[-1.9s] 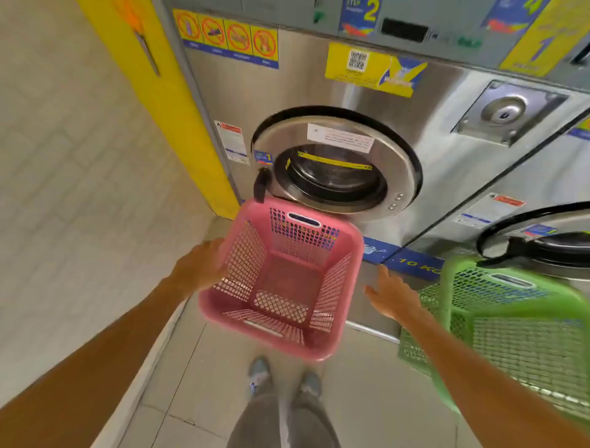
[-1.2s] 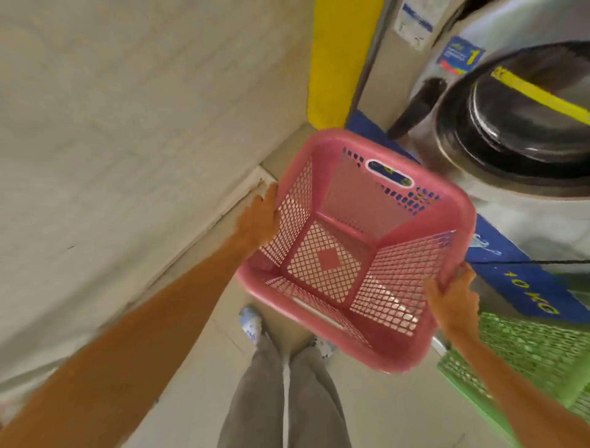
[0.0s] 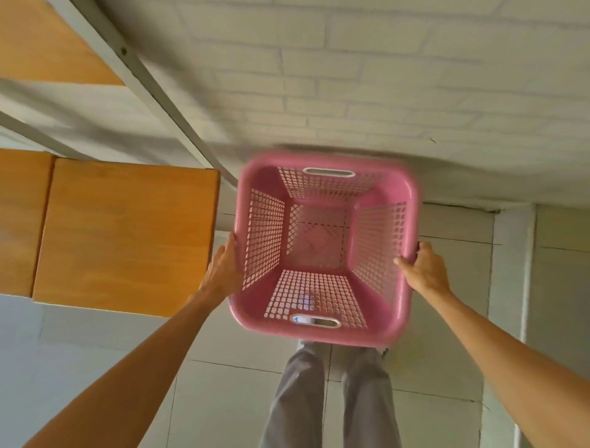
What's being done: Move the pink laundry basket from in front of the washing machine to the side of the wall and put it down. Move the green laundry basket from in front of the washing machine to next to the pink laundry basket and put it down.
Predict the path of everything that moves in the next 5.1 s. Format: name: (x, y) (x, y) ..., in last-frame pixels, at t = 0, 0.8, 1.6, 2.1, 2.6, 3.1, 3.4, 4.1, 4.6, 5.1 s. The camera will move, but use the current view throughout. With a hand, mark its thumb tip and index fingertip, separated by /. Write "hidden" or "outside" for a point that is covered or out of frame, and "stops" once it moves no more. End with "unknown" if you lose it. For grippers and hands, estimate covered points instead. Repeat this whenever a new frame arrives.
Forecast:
pink laundry basket: (324, 249) (367, 259) stops
green laundry basket: outside outside outside outside outside outside outside outside outside (532, 304)
left hand: (255, 245)/(245, 236) (371, 300)/(344, 223) unknown
right hand: (396, 258)/(409, 254) outside unknown

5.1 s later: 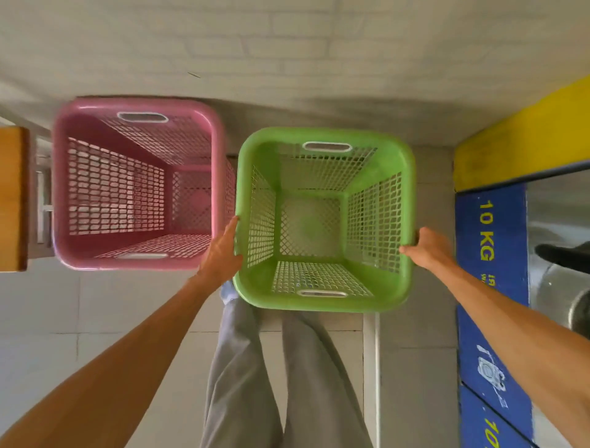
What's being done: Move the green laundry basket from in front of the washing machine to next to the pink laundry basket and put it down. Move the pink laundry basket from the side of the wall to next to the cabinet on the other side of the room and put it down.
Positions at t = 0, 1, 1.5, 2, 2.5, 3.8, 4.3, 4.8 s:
pink laundry basket: (143, 185) (143, 185) (144, 182) (28, 251) outside hidden hidden outside
green laundry basket: (324, 220) (339, 197) stops
left hand: (237, 256)/(236, 215) (129, 201)/(118, 176) (55, 185)/(47, 174) outside unknown
right hand: (399, 249)/(411, 246) (247, 184)/(265, 162) (207, 190)/(211, 155) (129, 203)/(134, 156) outside unknown

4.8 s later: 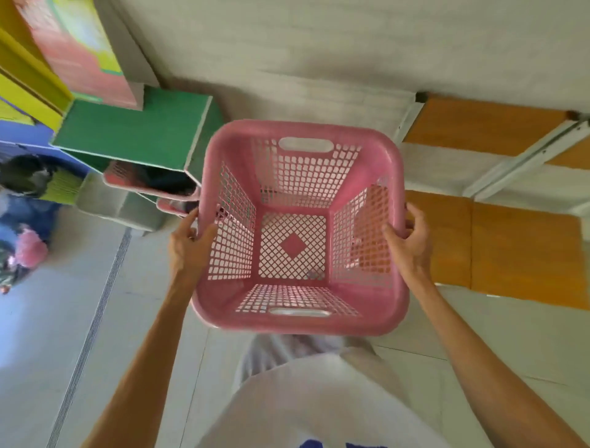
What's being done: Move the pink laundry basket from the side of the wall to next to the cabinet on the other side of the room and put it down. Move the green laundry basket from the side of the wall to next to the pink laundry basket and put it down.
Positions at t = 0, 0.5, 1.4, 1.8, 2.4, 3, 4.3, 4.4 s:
pink laundry basket: (301, 228) (292, 209) (297, 205) stops
left hand: (215, 225)/(208, 206) (235, 194)/(234, 192) (248, 205)/(247, 193) (260, 187)/(254, 179) (295, 165)/(292, 138) (539, 297)/(539, 259) outside outside
right hand: (386, 222)/(404, 204) (348, 209)/(349, 210) (339, 211)/(341, 209) (331, 196)/(344, 193) (396, 199)/(415, 205) outside outside outside

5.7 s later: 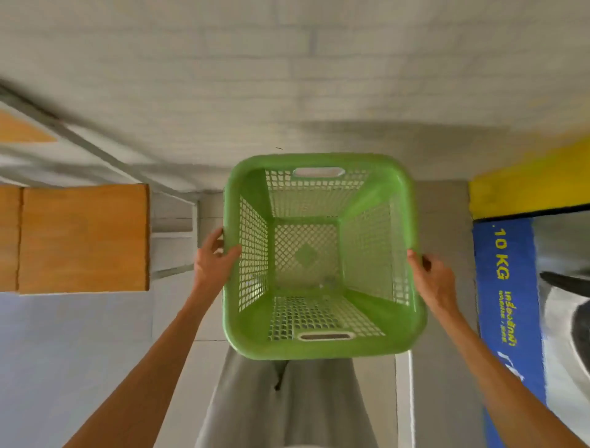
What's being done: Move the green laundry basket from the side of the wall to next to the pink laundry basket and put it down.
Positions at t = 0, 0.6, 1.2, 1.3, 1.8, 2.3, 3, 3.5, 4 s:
green laundry basket: (323, 257) outside outside outside outside outside outside outside outside
left hand: (239, 249)/(228, 229) outside outside outside outside outside outside outside outside
right hand: (409, 249)/(412, 269) outside outside outside outside outside outside outside outside

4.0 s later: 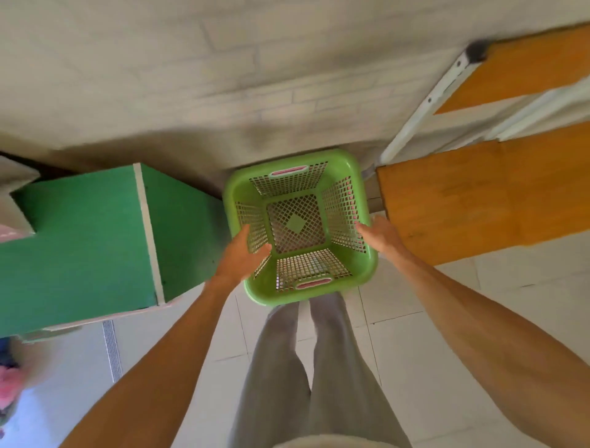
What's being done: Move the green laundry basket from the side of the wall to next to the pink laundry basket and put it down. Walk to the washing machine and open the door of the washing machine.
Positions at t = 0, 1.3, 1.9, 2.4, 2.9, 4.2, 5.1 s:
left hand: (273, 246)/(253, 227) outside outside outside outside outside outside
right hand: (358, 225)/(361, 231) outside outside outside outside outside outside

